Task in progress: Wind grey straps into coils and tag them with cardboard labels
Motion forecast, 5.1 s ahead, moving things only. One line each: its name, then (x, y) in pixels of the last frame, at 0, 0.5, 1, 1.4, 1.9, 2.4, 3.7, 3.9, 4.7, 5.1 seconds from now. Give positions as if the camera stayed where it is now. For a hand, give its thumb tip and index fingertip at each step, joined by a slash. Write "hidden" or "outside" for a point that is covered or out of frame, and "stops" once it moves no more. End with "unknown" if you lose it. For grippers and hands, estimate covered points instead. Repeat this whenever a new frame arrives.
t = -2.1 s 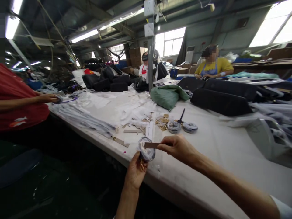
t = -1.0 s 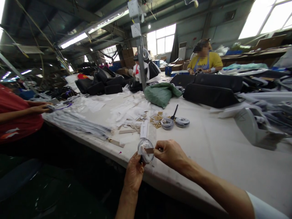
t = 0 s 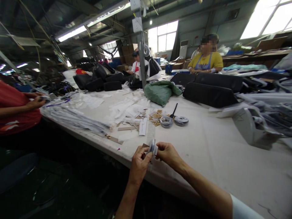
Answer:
grey strap in white wrapping: (152, 150) (152, 150) (152, 149) (153, 149) (156, 149) (153, 155) (170, 145) (176, 144) (196, 145) (201, 144)
cardboard label strip: (154, 150) (159, 155) (146, 147) (150, 155) (150, 153) (147, 156) (163, 149) (168, 147) (184, 145) (187, 143)
left hand: (151, 152)/(153, 150) (151, 152)/(153, 150) (153, 154)/(153, 153) (155, 155)/(156, 155) (155, 156)/(152, 148) (149, 157)/(150, 159) (164, 153)/(161, 149) (172, 150)/(166, 145) (188, 146)/(181, 143) (191, 144)/(186, 142)
right hand: (154, 153)/(153, 154) (160, 149)/(156, 157) (154, 156)/(154, 161) (155, 154)/(157, 159) (156, 152)/(158, 157) (152, 160)/(153, 159) (166, 149)/(165, 154) (171, 148)/(170, 154) (264, 123)/(270, 128) (269, 138)/(274, 146)

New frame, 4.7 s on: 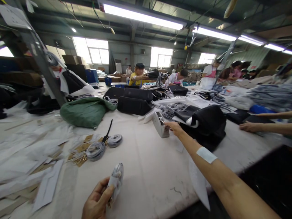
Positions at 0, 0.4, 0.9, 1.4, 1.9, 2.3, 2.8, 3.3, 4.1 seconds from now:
grey strap in white wrapping: (117, 181) (119, 180) (113, 180) (104, 201) outside (117, 218) (119, 124) stops
left hand: (114, 184)/(111, 179) (116, 180)/(116, 175) (120, 184)/(118, 179) (110, 190)/(113, 185) (124, 195)/(123, 197) (105, 196)/(104, 181) outside outside outside
right hand: (164, 123)/(166, 125) (167, 132)/(170, 136) (117, 195)/(121, 196) (116, 183)/(124, 165) (123, 196)/(118, 198) (128, 202)/(132, 193) (131, 118)/(133, 116) (109, 172)/(111, 172) (114, 172)/(115, 168)

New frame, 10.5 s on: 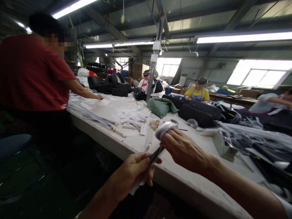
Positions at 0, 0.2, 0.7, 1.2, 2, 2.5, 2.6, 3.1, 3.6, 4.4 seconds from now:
grey strap in white wrapping: (165, 130) (158, 155) (155, 161) (169, 132) (167, 155) (167, 156) (171, 151) (177, 140) (178, 150) (176, 151)
left hand: (152, 157)/(159, 164) (140, 172)/(139, 170) (153, 154)/(156, 163) (163, 157)/(161, 157) (160, 165)/(160, 163) (159, 147)/(162, 158) (162, 151)/(165, 156) (180, 158)/(181, 164) (176, 164)/(178, 161) (173, 157)/(174, 159)
right hand: (163, 144)/(161, 143) (156, 171)/(158, 168) (161, 147)/(154, 165) (170, 132)/(167, 133) (165, 164)/(168, 164) (173, 146)/(167, 159) (177, 141)/(169, 149) (178, 141)/(175, 142) (175, 154)/(176, 157) (176, 159)/(175, 162)

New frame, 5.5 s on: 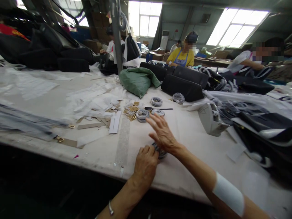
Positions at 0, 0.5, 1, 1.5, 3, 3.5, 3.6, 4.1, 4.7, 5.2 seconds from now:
grey strap in white wrapping: (159, 150) (160, 150) (161, 152) hidden hidden hidden hidden (152, 141) (147, 145) (156, 151)
cardboard label strip: (90, 126) (90, 126) (90, 126) (90, 126) (89, 128) (90, 131) (86, 123) (123, 96) (155, 143) (149, 146)
left hand: (158, 159)/(157, 156) (157, 158)/(159, 158) (159, 156)/(163, 151) unknown
right hand: (150, 133)/(147, 121) (146, 129)/(144, 120) (111, 122)/(111, 123) (119, 118)/(112, 113) (97, 131)/(99, 130) (96, 131)/(94, 129) (91, 126)/(92, 125) (120, 104)/(125, 106) (162, 147)/(162, 151) (163, 154)/(159, 157)

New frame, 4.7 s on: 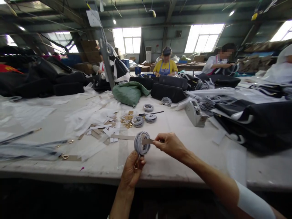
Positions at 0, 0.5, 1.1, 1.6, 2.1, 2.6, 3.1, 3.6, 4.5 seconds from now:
grey strap in white wrapping: (142, 144) (151, 147) (155, 152) (156, 151) (155, 156) (155, 153) (157, 155) (159, 149) (154, 145)
cardboard label strip: (149, 141) (144, 144) (145, 152) (148, 158) (156, 169) (148, 162) (154, 161) (153, 159) (152, 152)
left hand: (138, 152)/(139, 150) (150, 154)/(151, 154) (155, 161)/(154, 161) (156, 158)/(152, 155) (153, 164)/(150, 159) (154, 164)/(153, 156) (154, 161)/(155, 161) (150, 160)/(154, 153) (153, 152)/(152, 149)
right hand: (155, 142)/(155, 146) (155, 147)/(153, 151) (158, 161)/(153, 156) (156, 158)/(155, 159) (158, 164)/(153, 165) (153, 159)/(153, 159) (155, 162)/(155, 160) (155, 156)/(154, 155) (156, 153)/(153, 150)

